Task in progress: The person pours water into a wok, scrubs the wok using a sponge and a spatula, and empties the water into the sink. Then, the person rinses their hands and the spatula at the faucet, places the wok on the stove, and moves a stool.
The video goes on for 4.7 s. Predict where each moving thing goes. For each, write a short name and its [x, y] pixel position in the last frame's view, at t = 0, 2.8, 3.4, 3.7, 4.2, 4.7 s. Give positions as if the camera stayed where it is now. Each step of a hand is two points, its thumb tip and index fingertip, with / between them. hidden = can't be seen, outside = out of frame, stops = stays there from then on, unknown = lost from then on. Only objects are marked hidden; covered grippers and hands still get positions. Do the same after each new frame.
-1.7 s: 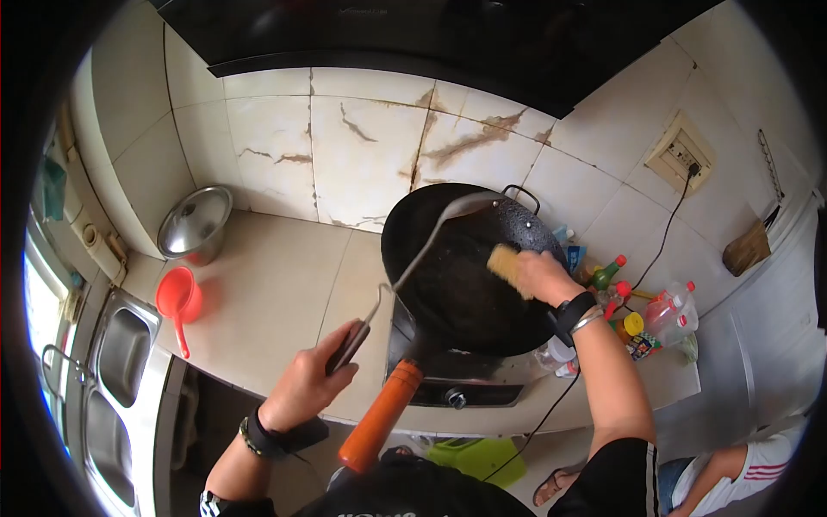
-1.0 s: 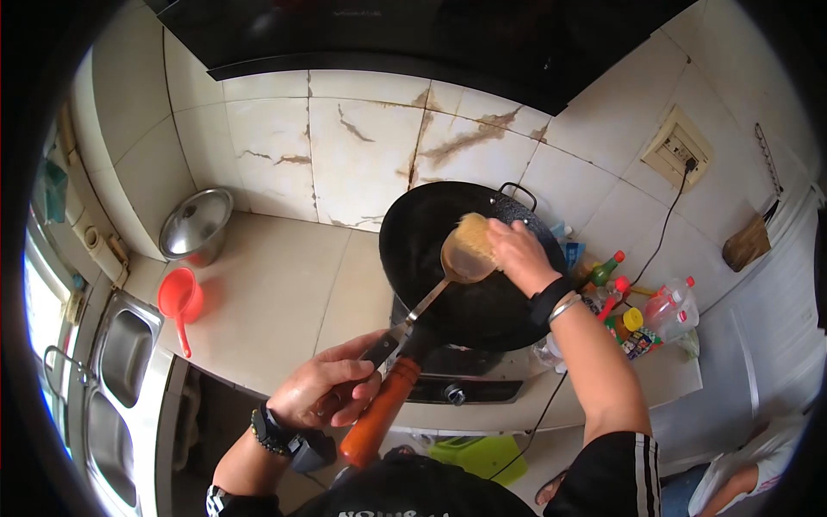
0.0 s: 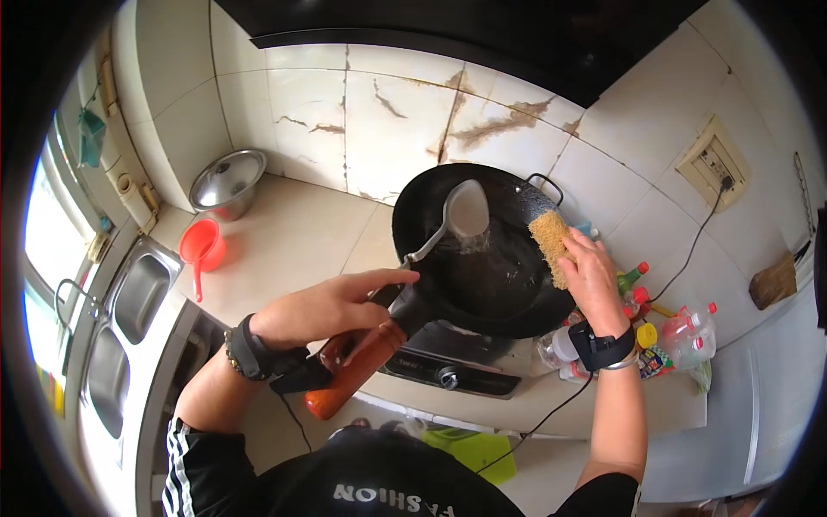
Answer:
tan loofah sponge: [552, 243] hidden [508, 268] [507, 268] [542, 270] [521, 223]

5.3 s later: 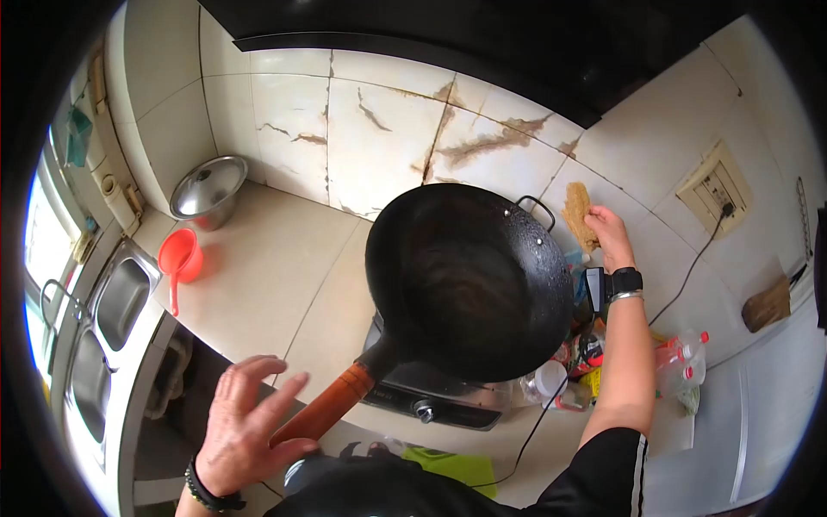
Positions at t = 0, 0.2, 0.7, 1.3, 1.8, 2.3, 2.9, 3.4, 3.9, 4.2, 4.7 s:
black wok with orange wooden handle: [467, 282] [469, 282] [465, 287] [438, 302] [241, 382] [114, 411] [94, 383] [93, 378] [82, 364] [86, 367] [78, 376]
tan loofah sponge: [579, 215] [561, 214] [554, 215] [569, 219] [359, 239] [83, 307] [60, 287] [54, 292] hidden [45, 286] hidden
left hand: [314, 446]/[296, 378] [322, 437]/[323, 375] [315, 427]/[320, 380] [238, 416]/[242, 378] unknown
right hand: [586, 217]/[583, 210] [567, 215]/[567, 212] [549, 212]/[548, 210] [565, 211]/[558, 205] [340, 216]/[343, 214] [78, 304]/[81, 300] [57, 287]/[60, 288] [52, 291]/[55, 295] unknown

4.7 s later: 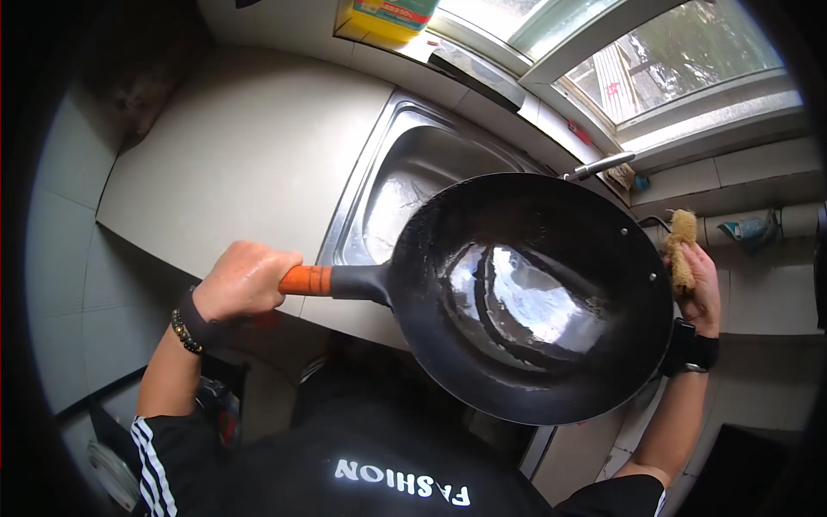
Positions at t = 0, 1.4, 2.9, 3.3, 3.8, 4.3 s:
black wok with orange wooden handle: [530, 297] [501, 244] [521, 275] [478, 246] [466, 255] [502, 275]
tan loofah sponge: [681, 249] [559, 193] [643, 256] [571, 250] [520, 234] [517, 257]
left hand: [280, 287]/[290, 278] [326, 353]/[340, 352] [288, 292]/[294, 289] [201, 282]/[216, 266] [147, 329]/[171, 287] unknown
right hand: [681, 241]/[673, 240] [558, 187]/[552, 184] [647, 248]/[642, 233] [578, 244]/[577, 229] [521, 229]/[514, 217] [515, 249]/[506, 242]

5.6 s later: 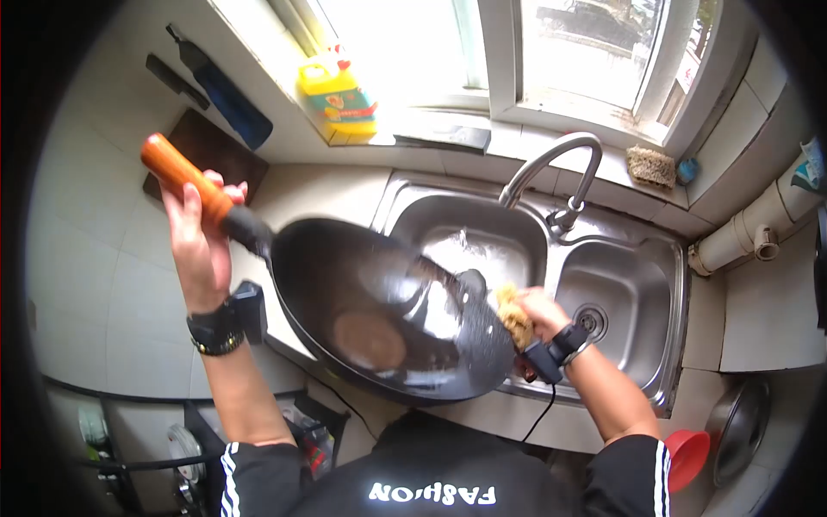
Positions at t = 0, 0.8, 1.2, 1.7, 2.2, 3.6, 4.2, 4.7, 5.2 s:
black wok with orange wooden handle: [388, 308] [388, 335] [392, 334] [397, 329] [385, 332] [385, 342] [354, 377] outside outside
tan loofah sponge: [513, 315] [518, 319] [510, 327] [509, 331] [512, 318] [596, 209] stops
left hand: [186, 188]/[184, 157] [166, 223]/[162, 195] [182, 205]/[178, 178] [200, 191]/[193, 166] [148, 237]/[153, 215] [106, 289]/[110, 266] [118, 311]/[122, 289] [157, 360]/[149, 328] outside
right hand: [511, 302]/[501, 301] [511, 309]/[505, 314] [504, 318]/[499, 322] [503, 321]/[500, 327] [512, 306]/[503, 302] [571, 296]/[559, 292] [506, 367]/[498, 367] outside unknown

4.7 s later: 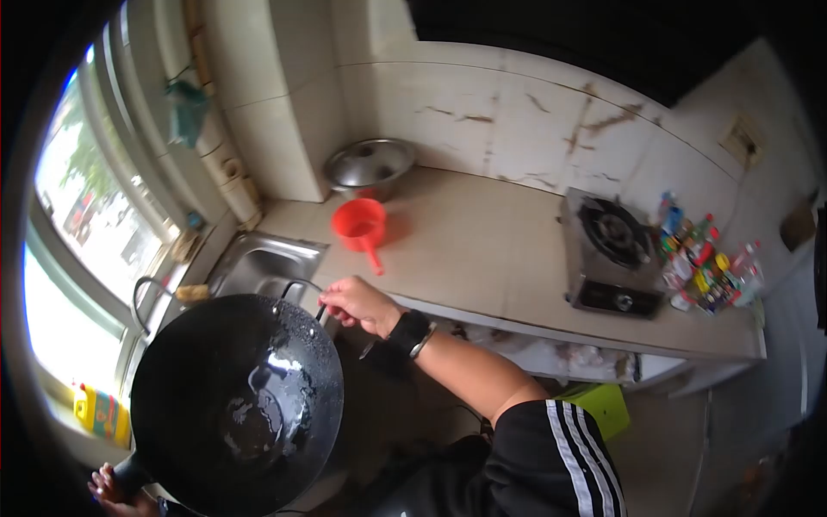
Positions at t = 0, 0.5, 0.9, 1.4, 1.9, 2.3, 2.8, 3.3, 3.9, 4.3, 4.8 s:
black wok with orange wooden handle: [236, 403] [554, 287] [631, 227] [637, 213] [637, 212] [639, 211] [639, 211] [615, 207] [593, 201] [583, 192] [575, 180]
single-burner gas stove: [611, 253] [611, 253] [611, 253] [611, 253] [611, 253] [611, 253] [595, 294] [574, 296] [558, 289] [554, 277] [556, 262]
right hand: [321, 299]/[322, 308] [637, 237]/[637, 247] [699, 223]/[700, 233] [697, 219]/[698, 225] [698, 223]/[695, 226] [668, 298]/[669, 296] [658, 293]/[657, 295] [637, 295]/[636, 295] [624, 285]/[625, 278] [616, 277]/[616, 273] [609, 271]/[607, 271]

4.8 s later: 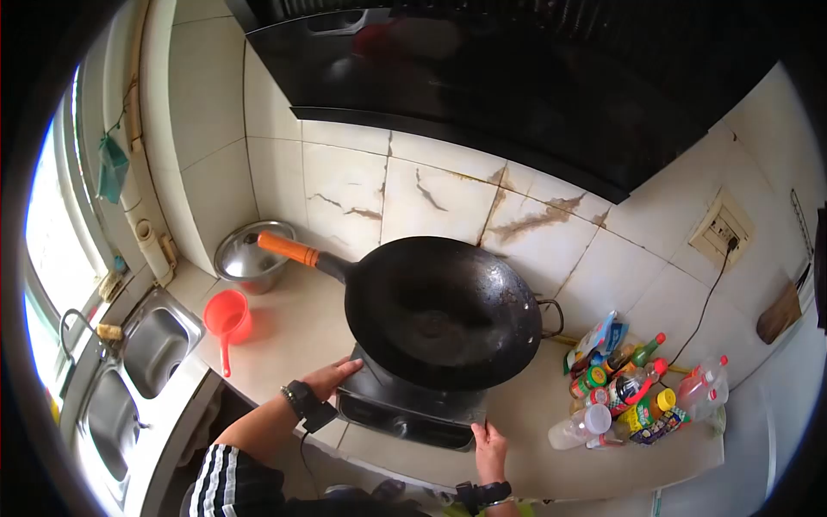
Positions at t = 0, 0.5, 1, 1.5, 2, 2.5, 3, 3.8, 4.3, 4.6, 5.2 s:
single-burner gas stove: [413, 401] [412, 392] [409, 388] [408, 378] [408, 378] [408, 378] hidden hidden hidden hidden hidden
left hand: [365, 362]/[368, 360] [351, 359]/[362, 362] [263, 402]/[268, 398] [179, 429]/[190, 426] [141, 438]/[151, 433] [76, 426]/[85, 428] [75, 424]/[83, 411] [85, 399]/[89, 395] [85, 384]/[90, 381] [88, 383]/[93, 380] [86, 397]/[96, 392]
right hand: [475, 425]/[478, 421] [471, 421]/[476, 424] [472, 420]/[473, 417] [479, 414]/[481, 415] [404, 451]/[412, 447] [209, 427]/[212, 429] [97, 363]/[97, 363] [96, 350]/[97, 352] [93, 352]/[95, 354] [92, 353]/[94, 355] [93, 403]/[93, 396]

